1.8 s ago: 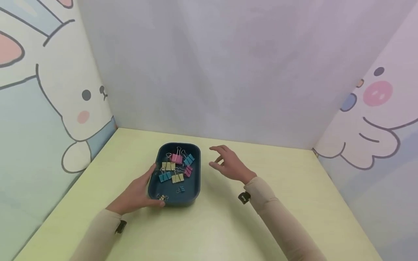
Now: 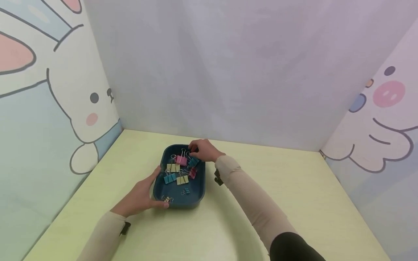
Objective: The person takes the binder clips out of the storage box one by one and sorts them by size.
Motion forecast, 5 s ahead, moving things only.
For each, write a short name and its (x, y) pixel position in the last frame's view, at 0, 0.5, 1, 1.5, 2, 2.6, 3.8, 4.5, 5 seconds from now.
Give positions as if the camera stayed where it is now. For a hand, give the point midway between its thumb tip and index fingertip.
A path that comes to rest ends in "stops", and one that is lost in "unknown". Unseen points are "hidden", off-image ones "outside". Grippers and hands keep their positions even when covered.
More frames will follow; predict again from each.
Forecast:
large blue binder clip: (193, 162) (192, 163) (193, 164) (192, 163) (200, 155) (218, 165) (222, 174) stops
right hand: (188, 153) (187, 155) (187, 157) (190, 155) (201, 145) (218, 155) (225, 159) (218, 155) (202, 156)

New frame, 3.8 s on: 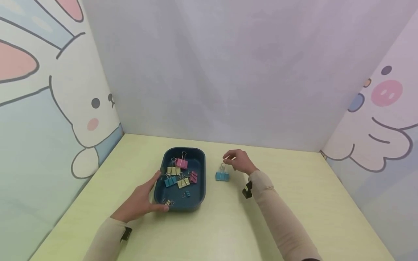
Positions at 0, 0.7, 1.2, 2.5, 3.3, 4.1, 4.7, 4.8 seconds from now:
large pink binder clip: (182, 163) (182, 163) (182, 163) (181, 163) (183, 170) (188, 168) (190, 162) (191, 161)
right hand: (224, 161) (217, 157) (201, 158) (183, 154) (183, 162) (186, 161) (190, 152) (191, 150)

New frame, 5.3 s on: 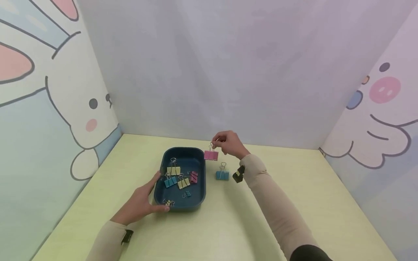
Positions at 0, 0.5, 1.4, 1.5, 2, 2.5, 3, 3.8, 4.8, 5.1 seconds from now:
large pink binder clip: (211, 155) (233, 161) (238, 175) stops
right hand: (212, 144) (234, 151) (239, 165) (239, 166) (238, 166) (241, 156) (215, 157) (183, 153) (172, 158) (172, 161)

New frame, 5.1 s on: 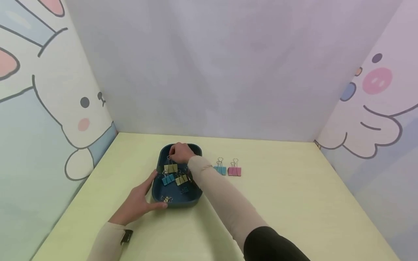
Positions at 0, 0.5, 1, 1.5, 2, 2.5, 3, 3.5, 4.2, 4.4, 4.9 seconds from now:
large yellow binder clip: (170, 168) (171, 166) (172, 160) (186, 157) (200, 156) (215, 156) (238, 158) (249, 162) (250, 170) stops
right hand: (168, 158) (168, 157) (170, 149) (183, 145) (199, 144) (216, 145) (241, 146) (252, 151) (252, 161) (251, 160) (252, 153)

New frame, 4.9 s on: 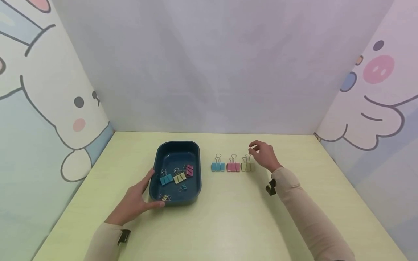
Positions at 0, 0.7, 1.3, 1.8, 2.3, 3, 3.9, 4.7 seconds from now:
medium blue binder clip: (166, 179) (166, 179) (166, 179) (166, 179) (166, 179) (167, 177) (184, 159) (222, 147)
right hand: (250, 149) (202, 153) (174, 165) (160, 165) (160, 174) (161, 169) (181, 150) (220, 137)

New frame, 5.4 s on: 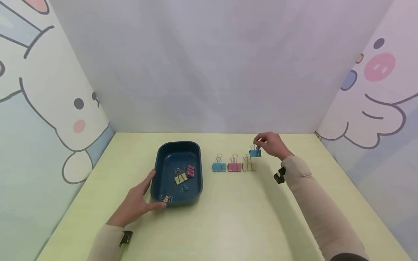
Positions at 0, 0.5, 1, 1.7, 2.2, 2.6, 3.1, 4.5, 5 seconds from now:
medium blue binder clip: (255, 153) (259, 160) (248, 167) (226, 181) (219, 183) (219, 182) (219, 182) hidden hidden
right hand: (256, 143) (260, 152) (250, 160) (227, 173) (219, 174) (220, 170) (208, 159) (184, 167) (187, 162)

